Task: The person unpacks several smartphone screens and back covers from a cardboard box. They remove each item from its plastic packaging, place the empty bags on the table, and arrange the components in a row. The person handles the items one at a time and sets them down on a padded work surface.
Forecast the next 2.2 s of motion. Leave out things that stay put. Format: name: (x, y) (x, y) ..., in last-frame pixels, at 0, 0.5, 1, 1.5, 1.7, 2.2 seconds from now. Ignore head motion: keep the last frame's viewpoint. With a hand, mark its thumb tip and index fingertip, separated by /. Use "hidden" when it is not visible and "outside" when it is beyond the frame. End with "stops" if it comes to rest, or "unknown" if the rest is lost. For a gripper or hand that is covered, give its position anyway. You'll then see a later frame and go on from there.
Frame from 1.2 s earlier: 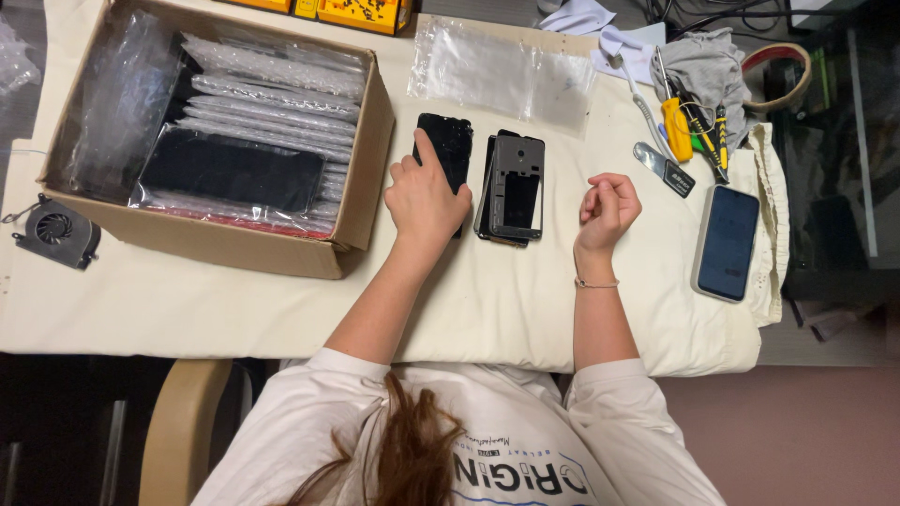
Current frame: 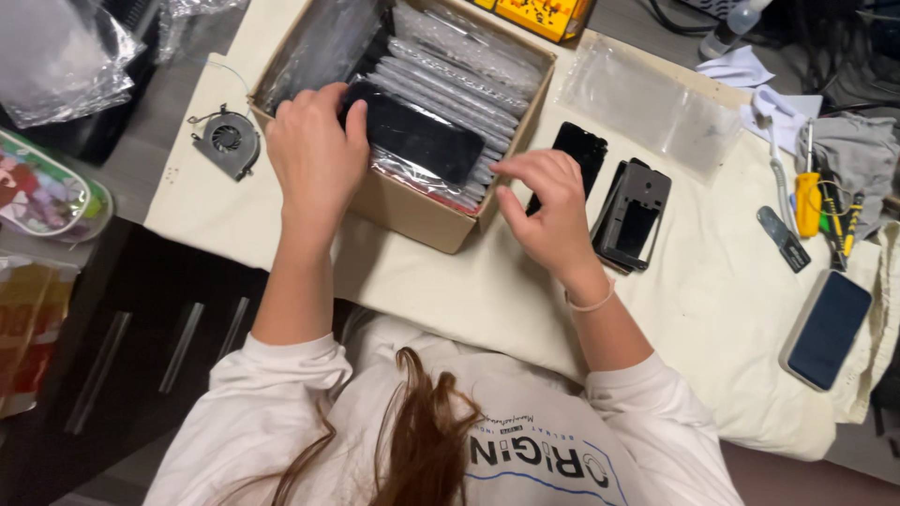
black phone screen in clear plastic bag: (412, 134) (407, 131) (412, 108) (649, 119) (690, 174) (673, 264)
left hand: (357, 103)/(342, 90) (341, 90)/(341, 113) (356, 77)/(351, 40) (582, 218)/(588, 212) (612, 262)/(599, 181) (614, 299)/(644, 214)
right hand: (500, 185)/(493, 175) (468, 175)/(447, 155) (461, 186)/(449, 177) (649, 203)/(661, 192) (645, 229)/(644, 192) (631, 276)/(655, 223)

